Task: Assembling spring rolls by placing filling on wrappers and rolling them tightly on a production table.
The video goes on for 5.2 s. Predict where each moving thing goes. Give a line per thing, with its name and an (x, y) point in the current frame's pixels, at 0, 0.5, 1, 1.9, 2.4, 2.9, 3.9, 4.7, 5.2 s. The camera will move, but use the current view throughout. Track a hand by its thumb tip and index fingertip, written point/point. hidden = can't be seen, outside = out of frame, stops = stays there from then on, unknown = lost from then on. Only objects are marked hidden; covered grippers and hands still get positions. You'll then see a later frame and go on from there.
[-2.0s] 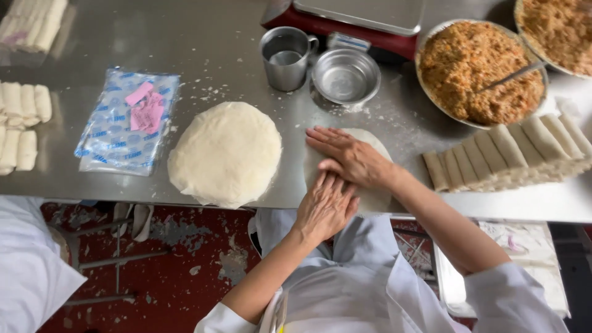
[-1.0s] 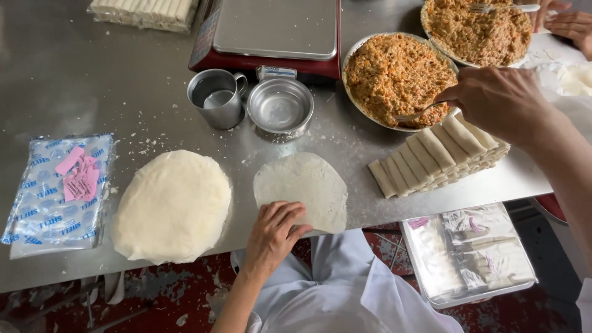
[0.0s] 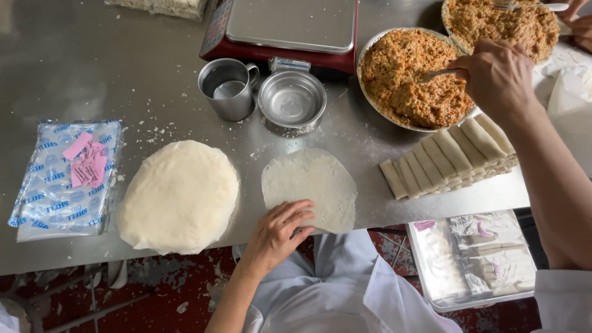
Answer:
metal fork: (440, 73) (458, 65) (457, 66) (338, 211) (315, 202) (331, 208) (429, 90) stops
spring roll wrapper: (309, 190) (309, 190) (309, 190) (309, 190) (309, 190) (309, 190) (308, 188) (309, 180) (317, 177)
left hand: (314, 230)/(311, 220) (315, 232)/(309, 216) (315, 233)/(309, 213) (311, 232)/(285, 201) (311, 233)/(277, 197) (306, 235)/(287, 203) (305, 219)/(300, 198) (274, 214)/(276, 207) (296, 206)/(302, 199)
right hand: (457, 63)/(454, 63) (483, 67)/(477, 60) (474, 77)/(473, 65) (376, 206)/(358, 199) (348, 199)/(334, 193) (358, 196)/(356, 194) (307, 226)/(298, 208) (300, 215)/(280, 206) (308, 204)/(298, 172)

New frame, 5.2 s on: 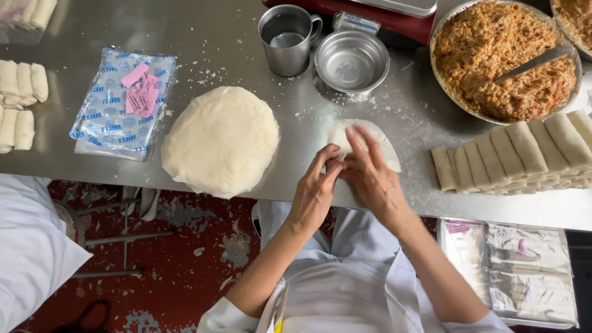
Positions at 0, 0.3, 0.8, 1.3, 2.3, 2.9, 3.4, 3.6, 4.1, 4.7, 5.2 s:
spring roll wrapper: (361, 148) (358, 145) (344, 139) (344, 145) hidden (346, 139) (347, 136) (348, 136) (349, 129) stops
left hand: (335, 171)/(344, 164) (338, 171)/(349, 162) (345, 181)/(356, 157) (352, 181)/(351, 156) (351, 179)/(352, 156) (335, 162)/(341, 155) (331, 162)/(342, 148) (335, 148)/(339, 146) (333, 148)/(340, 125) (336, 137)/(349, 123) (339, 145)/(347, 125)
right hand: (349, 170)/(348, 133) (380, 172)/(369, 164) (352, 168)/(348, 169) (320, 82)/(347, 90) (326, 148)/(323, 127) (351, 161)/(353, 153) (364, 153)/(347, 146) (360, 145)/(361, 137) (360, 146)/(352, 135) (360, 127)/(354, 121) (355, 138)/(352, 127)

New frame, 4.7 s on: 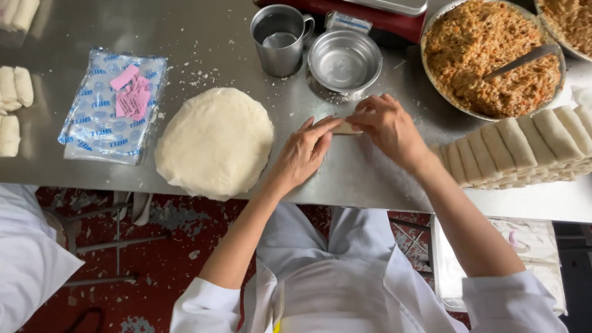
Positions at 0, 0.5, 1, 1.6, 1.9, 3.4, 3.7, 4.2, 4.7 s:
spring roll wrapper: (346, 128) (342, 127) (370, 187) (423, 175) (426, 169) hidden hidden hidden (427, 167)
spring roll wrapper: hidden hidden hidden hidden hidden (274, 139) (336, 174) (335, 167) (334, 121)
left hand: (331, 139)/(343, 125) (334, 147)/(341, 127) (357, 190)/(365, 171) (426, 155)/(434, 145) (415, 161)/(432, 139) (214, 133)/(216, 154) (318, 146)/(313, 136) (292, 148)/(294, 138) (335, 127)/(339, 118)
right hand: (354, 129)/(348, 123) (350, 139)/(346, 129) (388, 198)/(379, 170) (428, 191)/(436, 171) (438, 190)/(437, 176) (280, 88)/(281, 94) (325, 135)/(322, 127) (358, 139)/(354, 125) (388, 70)/(375, 65)

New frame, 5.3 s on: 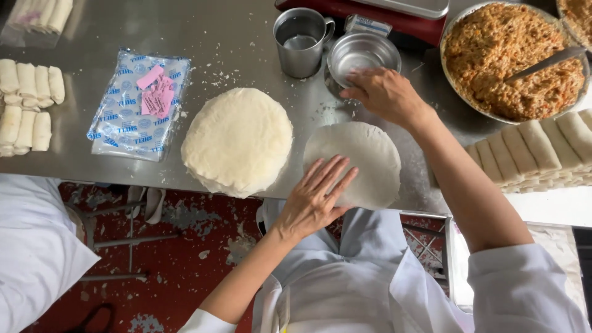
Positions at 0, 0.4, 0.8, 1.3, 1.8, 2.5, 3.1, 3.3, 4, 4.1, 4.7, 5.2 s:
metal fork: (546, 63) (546, 63) (546, 63) (546, 63) (535, 70) (561, 19) (582, 25) (576, 40) (396, 173) (377, 179) (508, 123) (565, 46)
left hand: (355, 203)/(359, 169) (357, 208)/(366, 170) (356, 210)/(365, 177) (362, 211)/(375, 183) (355, 203)/(353, 173) (373, 195)/(373, 161) (372, 194)/(372, 162) (369, 196)/(365, 163) (355, 202)/(333, 160) (357, 201)/(339, 158) (362, 202)/(344, 154) (365, 202)/(350, 157)
right hand: (343, 91)/(349, 76) (355, 149)/(360, 112) (325, 163)/(316, 125) (320, 164)/(317, 127) (577, 69)/(585, 67) (591, 10)/(584, 7) outside outside (427, 174)/(415, 170) (418, 177)/(403, 171) (554, 122)/(542, 115) outside

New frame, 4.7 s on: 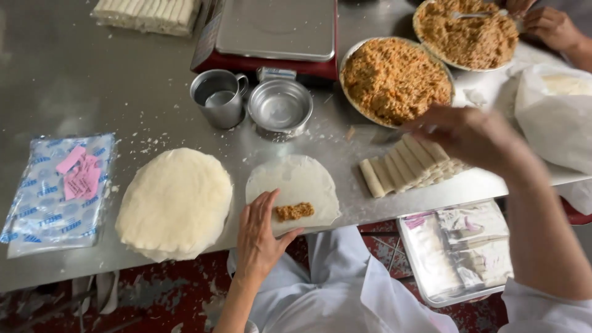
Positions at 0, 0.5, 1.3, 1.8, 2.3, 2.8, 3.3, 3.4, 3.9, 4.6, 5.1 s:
metal fork: (393, 134) (424, 65) (419, 74) (439, 78) (430, 74) (312, 204) (362, 142) (372, 84) (415, 53) (403, 91) (403, 91)
spring roll wrapper: (292, 192) (292, 192) (292, 192) (292, 192) (292, 192) (292, 192) (292, 192) (290, 191) (290, 189) (297, 182) (289, 185)
left hand: (303, 229)/(275, 190) (305, 229)/(281, 191) (305, 227)/(284, 193) (304, 227)/(283, 192) (304, 227)/(283, 192) (300, 226)/(271, 193) (292, 228)/(287, 219) (291, 229)/(285, 225) (290, 227)/(282, 223) (284, 189)/(273, 191) (286, 217)/(279, 193)
right hand: (422, 127)/(413, 123) (449, 49)/(448, 58) (442, 70)/(438, 67) (463, 76)/(456, 70) (453, 83)/(452, 72) (341, 199)/(332, 197) (387, 137)/(379, 131) (396, 82)/(393, 80) (442, 42)/(438, 39) (320, 167)/(312, 163) (301, 211)/(290, 195)

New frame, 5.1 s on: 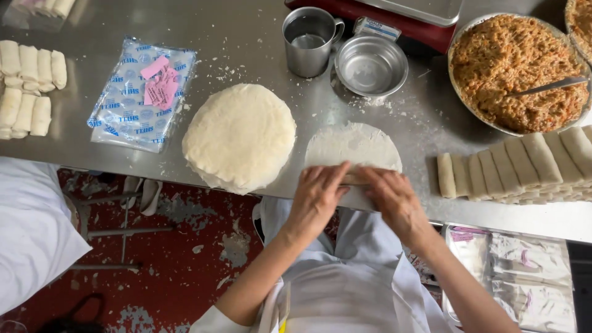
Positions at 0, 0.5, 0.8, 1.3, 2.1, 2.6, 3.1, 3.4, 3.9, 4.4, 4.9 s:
spring roll wrapper: (352, 157) (346, 154) (355, 149) (360, 147) (351, 147) (345, 145) (349, 147) (351, 148) (352, 141) (353, 140) (354, 135)
left hand: (345, 188)/(347, 162) (316, 171)/(321, 171) (324, 167)/(327, 168) (345, 176)/(355, 164) (352, 184)/(357, 163) (353, 184)/(355, 163) (352, 182)/(355, 161) (345, 177)/(348, 145) (336, 158)/(344, 145) (342, 136)/(343, 140) (340, 141)/(348, 132)
right hand: (365, 188)/(360, 167) (368, 167)/(360, 157) (337, 169)/(332, 143) (394, 174)/(375, 163) (344, 95)/(358, 84) (351, 160)/(349, 129) (332, 151)/(329, 130) (358, 171)/(358, 155) (361, 165)/(353, 155) (367, 142)/(369, 135) (368, 137)/(361, 129)

